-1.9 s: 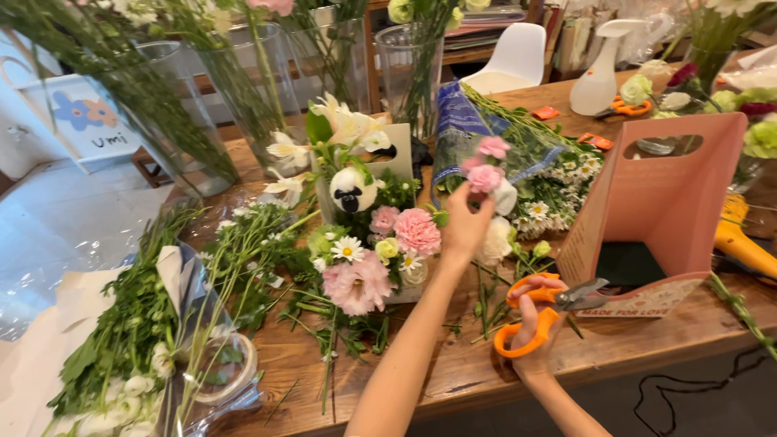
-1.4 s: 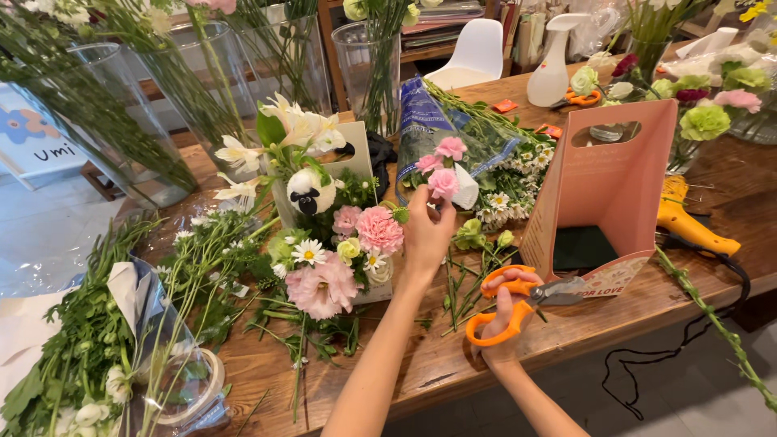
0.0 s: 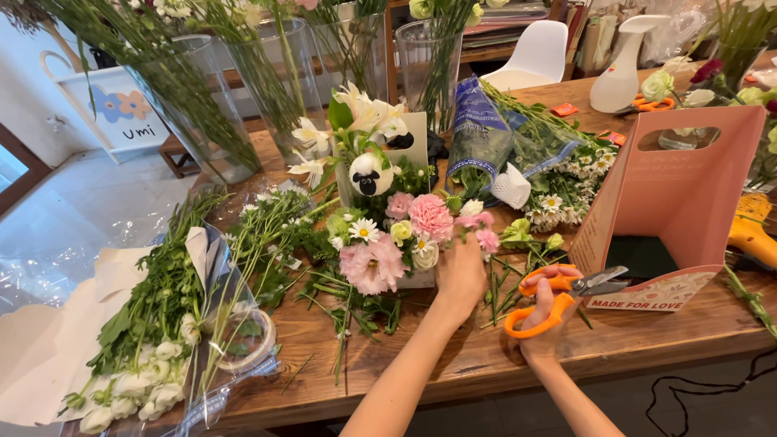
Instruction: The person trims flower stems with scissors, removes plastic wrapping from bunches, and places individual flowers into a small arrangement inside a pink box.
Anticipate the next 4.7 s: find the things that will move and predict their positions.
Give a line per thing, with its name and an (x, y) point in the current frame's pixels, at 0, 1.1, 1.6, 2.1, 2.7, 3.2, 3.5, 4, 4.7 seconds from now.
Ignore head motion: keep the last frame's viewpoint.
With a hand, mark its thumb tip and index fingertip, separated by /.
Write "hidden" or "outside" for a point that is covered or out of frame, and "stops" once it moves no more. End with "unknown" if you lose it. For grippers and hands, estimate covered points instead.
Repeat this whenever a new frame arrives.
orange-handled scissors: (561, 295) (567, 299) (567, 304) (562, 301) (562, 294) (565, 293) (561, 296) (554, 299) (550, 310)
light green carnation: (517, 233) (522, 227) (548, 164) (572, 178) (554, 157) (499, 209) (502, 211) (503, 206) hidden
left hand: (479, 262)/(474, 248) (524, 233)/(509, 223) (542, 181)/(542, 185) (566, 192)/(563, 197) (547, 176)/(545, 171) (508, 242)/(504, 240) (483, 218)/(477, 208) (485, 211)/(472, 200) (519, 201)/(514, 184)
right hand: (547, 275)/(563, 270) (560, 280)/(576, 276) (558, 279)/(573, 274) (552, 281)/(567, 275) (551, 275)/(566, 270) (551, 276)/(563, 272) (544, 278)/(558, 273) (536, 281)/(548, 273) (527, 300)/(538, 280)

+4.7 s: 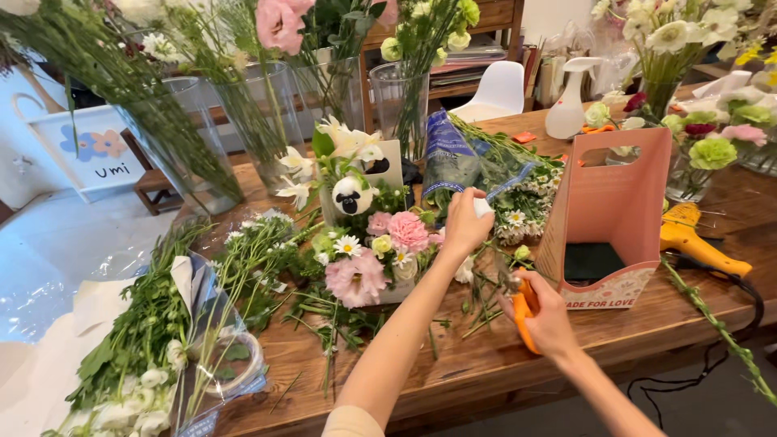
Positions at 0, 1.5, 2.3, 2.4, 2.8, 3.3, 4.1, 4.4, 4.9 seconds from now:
short-stemmed white flower: (633, 124) (633, 124) (635, 123) (636, 122) (659, 36) (600, 115) (444, 315) (398, 301) (320, 240)
left hand: (489, 215)/(484, 200) (518, 147)/(521, 136) (521, 140)/(526, 131) (522, 141)/(526, 132) (533, 140)/(538, 133) (530, 200)/(518, 171) (452, 330)/(457, 347) (395, 320)/(402, 312) (327, 259)/(330, 257)
right hand: (502, 302)/(510, 283) (648, 146)/(645, 141) (610, 120)/(623, 139) (612, 119)/(623, 136) (650, 51)/(640, 63) (610, 135)/(608, 124) (436, 336)/(430, 321) (393, 320)/(386, 308) (427, 335)/(418, 324)

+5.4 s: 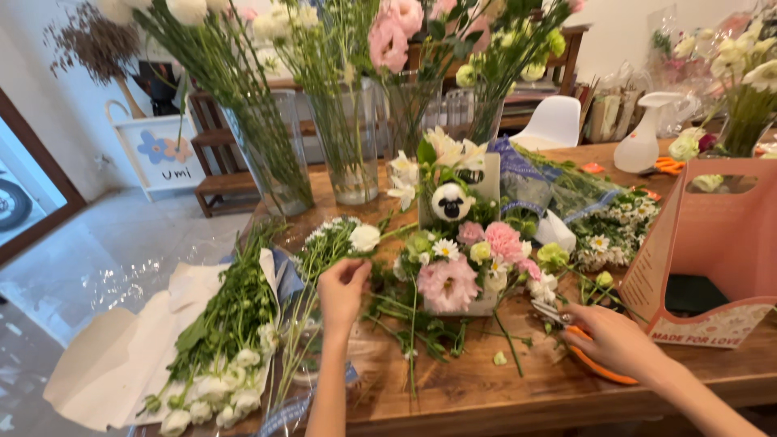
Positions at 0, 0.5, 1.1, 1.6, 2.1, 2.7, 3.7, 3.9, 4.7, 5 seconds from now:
orange-handled scissors: (580, 337) (567, 329) (539, 331) (481, 361) (492, 362) (492, 363) (476, 380) (474, 381) (430, 384) (441, 386)
short-stemmed white flower: (364, 238) (370, 255) (386, 276) stops
white ranunculus stem with bud: hidden hidden hidden hidden hidden hidden hidden hidden (222, 375) (224, 343)
left hand: (369, 264)/(371, 266) (379, 278)/(375, 281) (373, 260)/(373, 257) (284, 295)/(283, 294) (289, 321)/(270, 322) (288, 324)/(281, 314) (210, 337)/(207, 336) (212, 336)/(210, 333) (226, 343)/(222, 330) (233, 317)/(231, 312)
right hand: (562, 335)/(560, 314) (573, 343)/(571, 319) (540, 297)/(541, 313) (509, 362)/(484, 353) (505, 366)/(484, 352) (509, 371)/(484, 351) (498, 383)/(484, 372) (495, 382)/(463, 366) (461, 378)/(431, 373) (461, 383)/(439, 375)

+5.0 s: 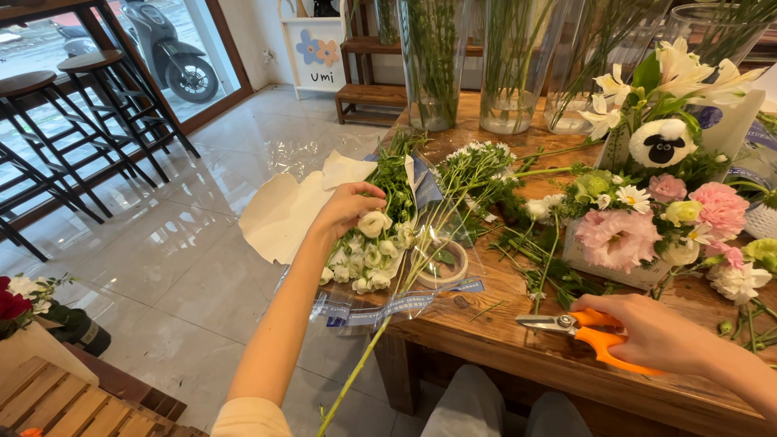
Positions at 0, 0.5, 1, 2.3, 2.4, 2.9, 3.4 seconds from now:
orange-handled scissors: (583, 330) (584, 332) (567, 314) (577, 323) (574, 323) (582, 288) (449, 170)
white ranunculus stem with bud: (374, 222) (353, 229) (353, 238) (356, 178) (352, 137) (344, 211) (341, 236)
left hand: (385, 203)/(384, 198) (366, 206)/(367, 201) (362, 229)/(361, 220) (387, 148)/(385, 156) (377, 121)/(388, 128) (383, 162)/(387, 170) (381, 175)/(384, 182)
right hand: (599, 337)/(573, 321) (607, 339)/(573, 322) (596, 325)/(558, 304) (608, 334)/(571, 318) (604, 334)/(569, 319) (556, 296)/(557, 280) (422, 157)/(430, 162)

